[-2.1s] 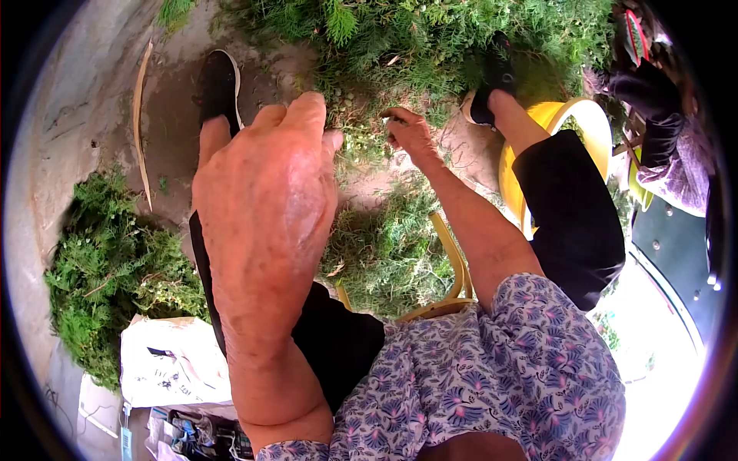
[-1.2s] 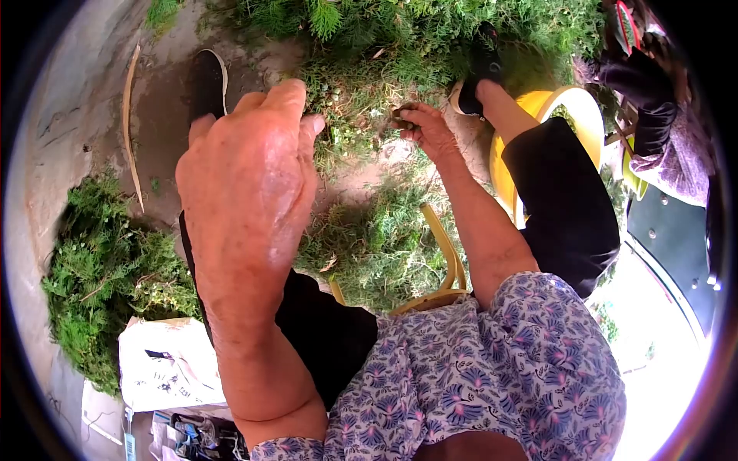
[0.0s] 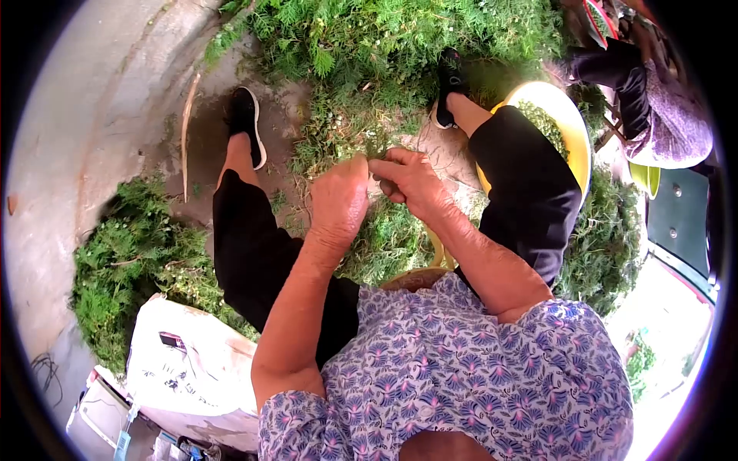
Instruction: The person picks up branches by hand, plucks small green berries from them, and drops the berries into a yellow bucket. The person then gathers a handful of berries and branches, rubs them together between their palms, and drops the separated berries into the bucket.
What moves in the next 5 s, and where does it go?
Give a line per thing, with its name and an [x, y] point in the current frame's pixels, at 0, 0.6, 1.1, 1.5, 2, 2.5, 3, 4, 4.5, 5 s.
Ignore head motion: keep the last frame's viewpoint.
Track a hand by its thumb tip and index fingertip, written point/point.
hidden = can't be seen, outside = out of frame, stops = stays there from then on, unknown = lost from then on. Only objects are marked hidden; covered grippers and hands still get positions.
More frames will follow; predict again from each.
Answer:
handful of small green berries and sprigs: [377, 156] [567, 163] hidden hidden hidden hidden hidden hidden hidden hidden
handful of small green berries and sprigs: hidden hidden hidden hidden [393, 150] [391, 146] [388, 154] [387, 150] [370, 138] [391, 151]
left hand: [366, 177]/[360, 166] [392, 262]/[387, 261] [365, 238]/[355, 225] [300, 88]/[302, 79] [241, 87]/[248, 61] [220, 80]/[235, 68] [224, 96]/[230, 87] [228, 78]/[239, 70] [234, 74]/[245, 59] [237, 74]/[249, 67]
right hand: [376, 159]/[380, 168] [590, 152]/[569, 147] [606, 161]/[596, 146] [417, 129]/[414, 127] [391, 145]/[390, 143] [390, 139]/[391, 138] [386, 150]/[388, 148] [384, 144]/[385, 143] [367, 138]/[367, 134] [382, 156]/[387, 152]

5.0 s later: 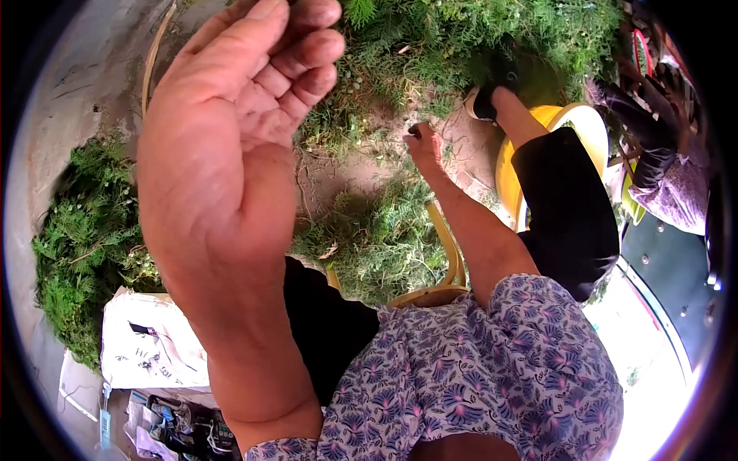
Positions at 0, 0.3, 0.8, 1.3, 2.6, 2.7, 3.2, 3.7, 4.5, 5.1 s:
handful of small green berries and sprigs: [414, 133] [379, 150] [403, 145] [424, 88] [421, 130] [413, 120] [435, 116] [382, 107] [379, 115] [379, 129]
left hand: [262, 3]/outside [273, 24]/outside [303, 74]/outside [424, 102]/[380, 109] [451, 268]/[456, 269] [449, 267]/[453, 268] [449, 261]/[449, 264] [447, 268]/[445, 258] [443, 261]/[438, 252] [440, 259]/[434, 252]
right hand: [403, 136]/[409, 131] [373, 158]/[379, 147] [402, 136]/[397, 134] [442, 82]/[427, 64] [423, 120]/[422, 115] [411, 112]/[410, 106] [431, 113]/[433, 105] [376, 110]/[381, 102] [369, 117]/[372, 111] [374, 126]/[373, 125]

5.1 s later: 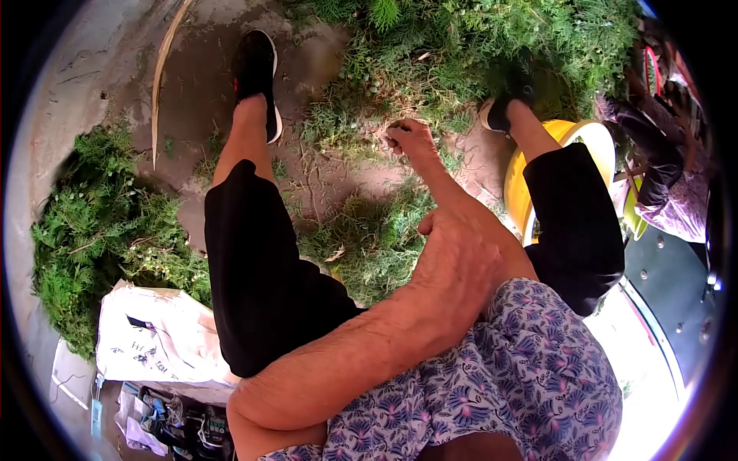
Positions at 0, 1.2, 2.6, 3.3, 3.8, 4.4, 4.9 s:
handful of small green berries and sprigs: [394, 135] [420, 129] [470, 97] [519, 105] [422, 145] [437, 126] [427, 165]
left hand: [458, 272]/[453, 264] [464, 269]/[456, 265] [455, 249]/[457, 255] [459, 263]/[457, 267] [453, 261]/[459, 256] [455, 266]/[458, 258] [450, 267]/[459, 259]
right hand: [389, 131]/[388, 131] [413, 130]/[415, 126] [463, 103]/[466, 93] [520, 106]/[517, 97] [417, 147]/[420, 142] [432, 129]/[431, 123] [429, 164]/[426, 167]

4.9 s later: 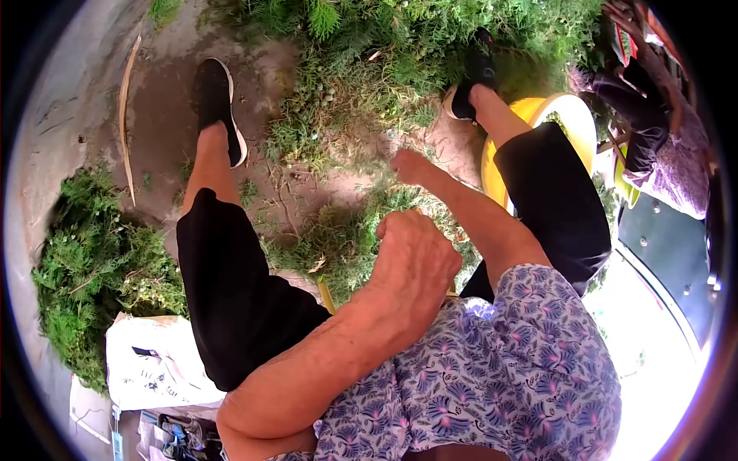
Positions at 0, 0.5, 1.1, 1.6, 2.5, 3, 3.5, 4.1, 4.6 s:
handful of small green berries and sprigs: [395, 165] [392, 114] [379, 130] [331, 134] [316, 153] [315, 160] [294, 163] [300, 167] [312, 172]
left hand: [407, 272]/[416, 263] [414, 264]/[416, 259] [415, 268]/[414, 266] [413, 269]/[414, 266] [404, 270]/[399, 264] [394, 277]/[391, 257] [390, 278]/[385, 257] [386, 279]/[381, 264] [409, 282]/[404, 262]
right hand: [398, 164]/[395, 166] [390, 116]/[391, 111] [381, 133]/[379, 124] [323, 138]/[322, 128] [309, 160]/[314, 147] [308, 168]/[311, 159] [298, 166]/[292, 158] [295, 171]/[295, 165] [306, 171]/[308, 168]

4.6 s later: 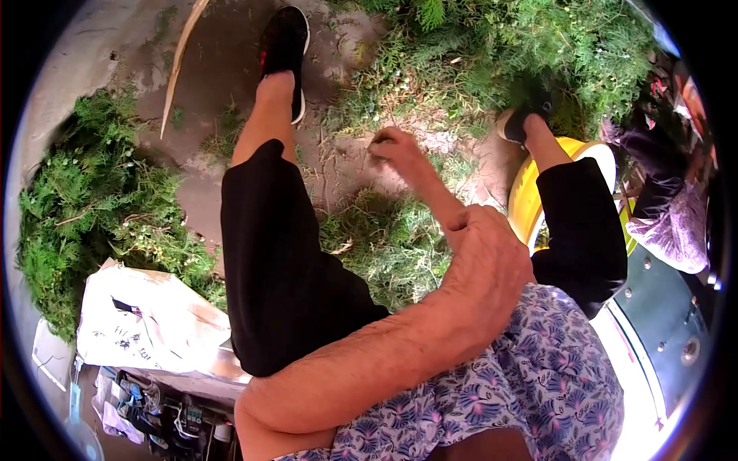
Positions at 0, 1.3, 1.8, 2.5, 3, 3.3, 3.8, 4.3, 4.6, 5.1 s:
handful of small green berries and sprigs: [377, 151] [389, 125] [437, 141] [518, 143] [634, 203] hidden hidden hidden hidden hidden
left hand: [492, 273]/[485, 254] [486, 257]/[480, 254] [492, 270]/[491, 262] [512, 172]/[519, 118] [488, 255]/[499, 237] [481, 267]/[487, 250] [479, 304]/[474, 304] [474, 299]/[470, 295] [476, 294]/[474, 293] [477, 293]/[473, 290]
right hand: [374, 148]/[373, 146] [380, 127]/[385, 120] [436, 133]/[433, 129] [532, 136]/[519, 128] [645, 206]/[636, 193] [610, 203]/[617, 193] [445, 116]/[441, 102] [454, 163]/[448, 158] [430, 164]/[436, 160] [452, 164]/[451, 161]

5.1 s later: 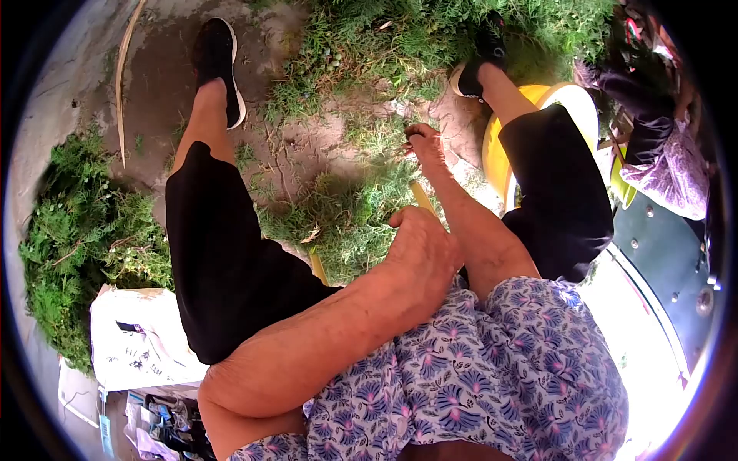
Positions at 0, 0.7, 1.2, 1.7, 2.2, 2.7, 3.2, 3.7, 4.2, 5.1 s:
clump of loose green foliage scraps: hidden hidden [401, 94] [421, 76] [352, 70] [346, 149] [344, 169] [315, 187] stops
left hand: [425, 265]/[422, 262] [436, 252]/[430, 247] [420, 263]/[422, 245] [418, 246]/[417, 244] [419, 241]/[419, 231] [421, 236]/[421, 221] [421, 236]/[422, 221] [423, 233]/[414, 216] [416, 208]/[402, 195] [416, 216]/[409, 209]
right hand: [404, 131]/[403, 129] [374, 156]/[375, 154] [419, 127]/[425, 119] [436, 90]/[434, 74] [374, 84]/[352, 71] [375, 171]/[362, 157] [359, 183]/[355, 177] [342, 146]/[323, 129] [309, 107]/[285, 102] [382, 107]/[368, 96]

